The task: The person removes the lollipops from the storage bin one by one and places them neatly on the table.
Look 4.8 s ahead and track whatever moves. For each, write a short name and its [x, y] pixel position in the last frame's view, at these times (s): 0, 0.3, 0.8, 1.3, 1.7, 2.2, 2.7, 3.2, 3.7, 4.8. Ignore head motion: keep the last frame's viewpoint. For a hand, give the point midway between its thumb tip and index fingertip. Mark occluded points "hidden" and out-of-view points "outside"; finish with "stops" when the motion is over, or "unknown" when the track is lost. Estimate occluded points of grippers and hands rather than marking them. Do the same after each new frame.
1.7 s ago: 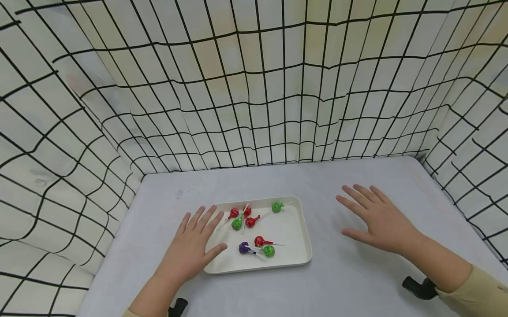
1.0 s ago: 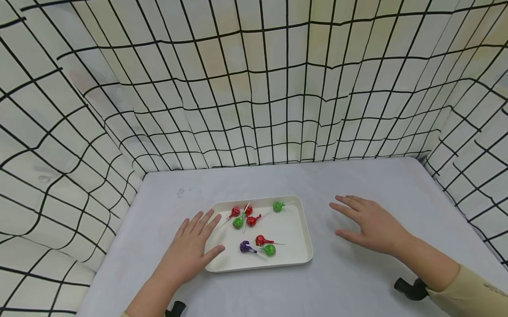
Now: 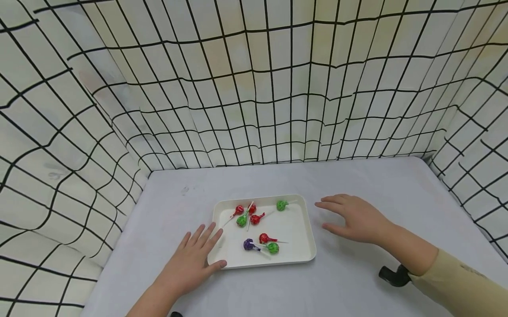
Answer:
red lollipop: [264, 239] [264, 239] [264, 239] [264, 239] [264, 239] [264, 239] [264, 239] [265, 238] [265, 236] [270, 223]
right hand: [309, 215] [304, 214] [301, 210] [290, 217] [275, 219] [261, 231] [254, 242] [256, 241] [257, 239] [260, 227]

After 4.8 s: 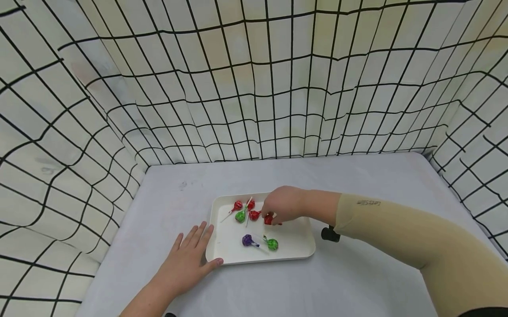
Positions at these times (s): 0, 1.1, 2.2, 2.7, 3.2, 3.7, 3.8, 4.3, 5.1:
red lollipop: [269, 219] [300, 203] [329, 202] stops
right hand: [258, 222] [289, 206] [317, 205] [315, 206] [317, 203] [316, 205] [316, 205] [312, 204] [307, 195]

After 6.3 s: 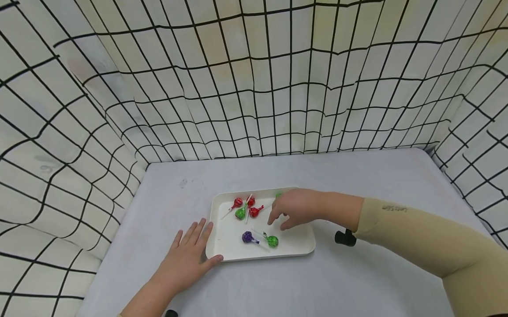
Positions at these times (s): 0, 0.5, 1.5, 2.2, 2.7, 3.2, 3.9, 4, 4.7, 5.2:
green lollipop: [272, 241] [272, 241] [274, 240] [276, 239] [275, 235] [275, 236] [278, 237] [279, 235] [278, 219] [286, 198]
right hand: [266, 227] [264, 241] [265, 240] [264, 246] [264, 240] [264, 240] [268, 239] [268, 239] [267, 221] [275, 201]

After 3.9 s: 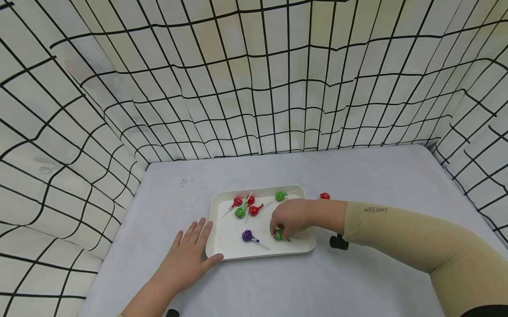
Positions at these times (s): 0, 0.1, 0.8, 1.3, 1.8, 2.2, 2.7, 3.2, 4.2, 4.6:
green lollipop: [279, 235] [279, 233] [278, 217] [286, 196] [317, 188] [338, 187] [336, 194] stops
right hand: [268, 238] [268, 237] [267, 220] [274, 199] [305, 189] [325, 188] [325, 195] stops

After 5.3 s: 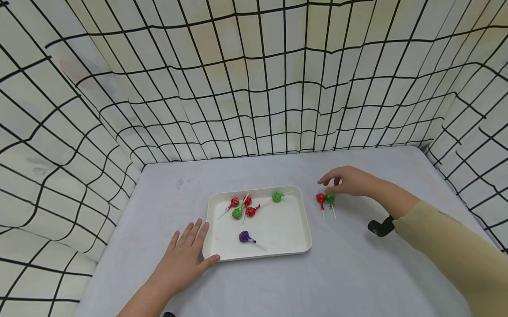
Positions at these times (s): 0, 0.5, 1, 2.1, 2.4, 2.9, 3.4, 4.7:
purple lollipop: [244, 236] [244, 236] [244, 236] [244, 237] [245, 238] [247, 230] [251, 217] [335, 190]
right hand: [311, 188] [278, 195] [248, 217] [235, 242] [236, 242] [236, 234] [241, 221] [323, 191]

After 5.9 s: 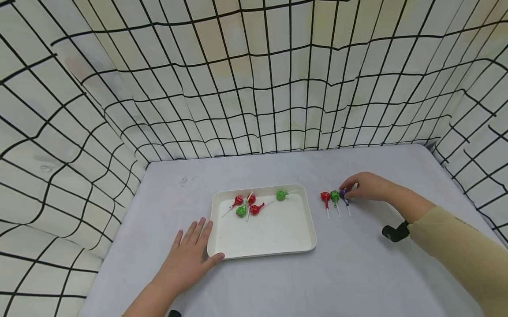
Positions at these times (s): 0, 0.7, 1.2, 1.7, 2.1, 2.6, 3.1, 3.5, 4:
right hand: [331, 194] [330, 187] [319, 182] [279, 188] [253, 198] [245, 212] [247, 213] stops

